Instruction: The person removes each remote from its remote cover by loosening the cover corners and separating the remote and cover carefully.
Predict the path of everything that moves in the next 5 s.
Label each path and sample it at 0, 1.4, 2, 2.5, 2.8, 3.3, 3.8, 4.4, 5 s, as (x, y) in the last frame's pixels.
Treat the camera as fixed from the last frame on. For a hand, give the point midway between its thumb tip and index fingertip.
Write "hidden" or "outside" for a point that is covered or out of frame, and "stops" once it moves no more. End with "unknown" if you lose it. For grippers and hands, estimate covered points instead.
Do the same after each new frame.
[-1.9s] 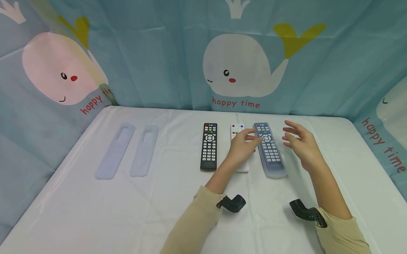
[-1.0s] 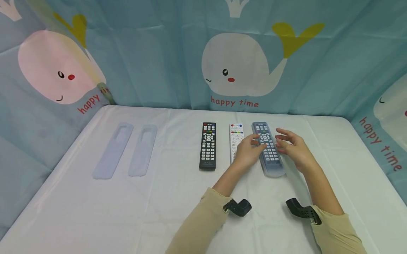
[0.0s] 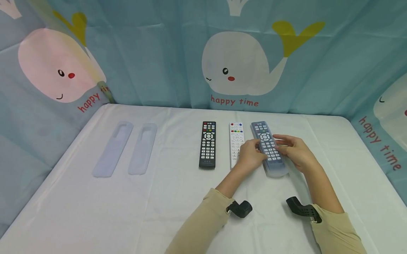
long black remote control: (268, 147) (272, 140) (273, 140) (273, 136) (275, 133) (283, 128) (284, 134) (275, 140) (272, 142)
translucent silicone remote cover: (269, 150) (272, 143) (273, 142) (274, 139) (275, 135) (281, 129) (283, 134) (275, 139) (272, 141)
left hand: (261, 148) (261, 140) (263, 137) (262, 134) (263, 130) (267, 129) (267, 130) (265, 131) (262, 130)
right hand: (272, 141) (276, 135) (278, 133) (280, 130) (282, 129) (284, 125) (282, 129) (279, 132) (277, 132)

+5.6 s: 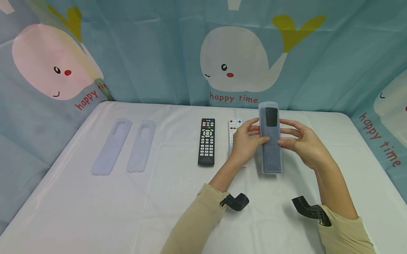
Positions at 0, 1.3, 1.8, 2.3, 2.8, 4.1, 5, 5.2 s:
translucent silicone remote cover: (270, 138) (272, 140) (274, 140) (273, 141) (273, 142) (274, 144) stops
left hand: (261, 127) (265, 126) (267, 122) (269, 118) (268, 118) (266, 120) stops
right hand: (277, 130) (278, 124) (283, 117) (285, 116) (283, 118) (290, 118) stops

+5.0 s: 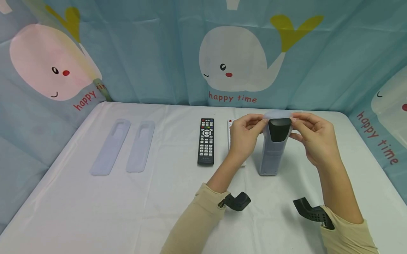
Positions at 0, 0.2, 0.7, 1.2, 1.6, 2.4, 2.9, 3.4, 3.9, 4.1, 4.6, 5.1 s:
long black remote control: (274, 145) (274, 145) (274, 145) (274, 143) (274, 143) (275, 144) (275, 144) (275, 144) (278, 144) (278, 143) (280, 140) (281, 137)
translucent silicone remote cover: (273, 144) (273, 144) (274, 144) (273, 143) (273, 143) (274, 143) (274, 143) (274, 143) (276, 143) (277, 142) (278, 140) (279, 136)
left hand: (265, 119) (264, 119) (264, 120) (264, 124) (263, 125) (265, 125) (265, 125) (266, 126) (270, 128) (271, 131) (270, 137) (264, 145)
right hand: (288, 117) (288, 118) (289, 118) (289, 117) (287, 119) (290, 113) (287, 115) (279, 121) (283, 120) (288, 117) (296, 113) (303, 112)

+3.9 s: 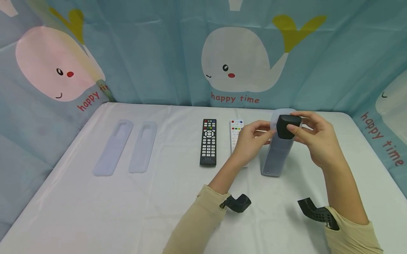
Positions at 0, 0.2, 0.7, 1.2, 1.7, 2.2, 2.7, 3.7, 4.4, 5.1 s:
long black remote control: (280, 145) (281, 144) (283, 141) (284, 138) (282, 136) (277, 132) (272, 131) (270, 134) (272, 135) (275, 134)
translucent silicone remote cover: (279, 144) (280, 143) (281, 140) (282, 137) (280, 136) (275, 132) (270, 131) (267, 134) stops
left hand: (272, 129) (274, 132) (272, 138) (267, 146) (258, 146) (250, 138) (243, 133) (242, 134) (241, 136) (239, 136)
right hand: (286, 121) (291, 118) (299, 114) (306, 112) (307, 113) (302, 117) (300, 119) (294, 121) (296, 122) (300, 122)

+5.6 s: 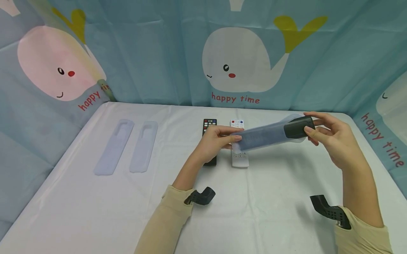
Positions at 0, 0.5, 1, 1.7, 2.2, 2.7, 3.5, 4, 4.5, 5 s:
long black remote control: (277, 134) (279, 133) (280, 133) (281, 133) (286, 132) (287, 131) (292, 130) (294, 129) (297, 129) (299, 128)
translucent silicone remote cover: (268, 135) (267, 135) (267, 135) (267, 134) (263, 135) (261, 135) (258, 135) (254, 134) (252, 134) (249, 134)
left hand: (238, 135) (237, 134) (236, 134) (236, 134) (233, 134) (230, 134) (228, 134) (225, 132) (222, 132) (220, 131)
right hand: (303, 121) (305, 121) (308, 121) (310, 121) (314, 120) (316, 119) (322, 118) (324, 118) (327, 118) (330, 118)

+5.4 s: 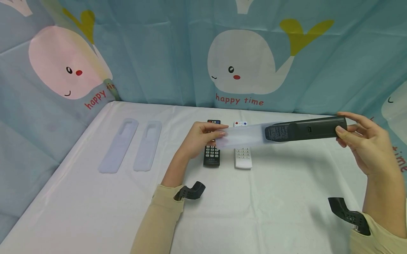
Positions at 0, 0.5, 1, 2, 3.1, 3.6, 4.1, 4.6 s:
long black remote control: (304, 131) (304, 128) (301, 126) (294, 124) (302, 120) (311, 114) (306, 116) (298, 121)
translucent silicone remote cover: (251, 135) (251, 135) (249, 140) (245, 144) (240, 142) (234, 140) (226, 139) (217, 138)
left hand: (222, 131) (224, 134) (234, 139) (242, 139) (236, 137) (230, 136) (221, 136) (212, 135)
right hand: (337, 119) (336, 117) (332, 114) (325, 110) (337, 109) (349, 108) (333, 115) (314, 121)

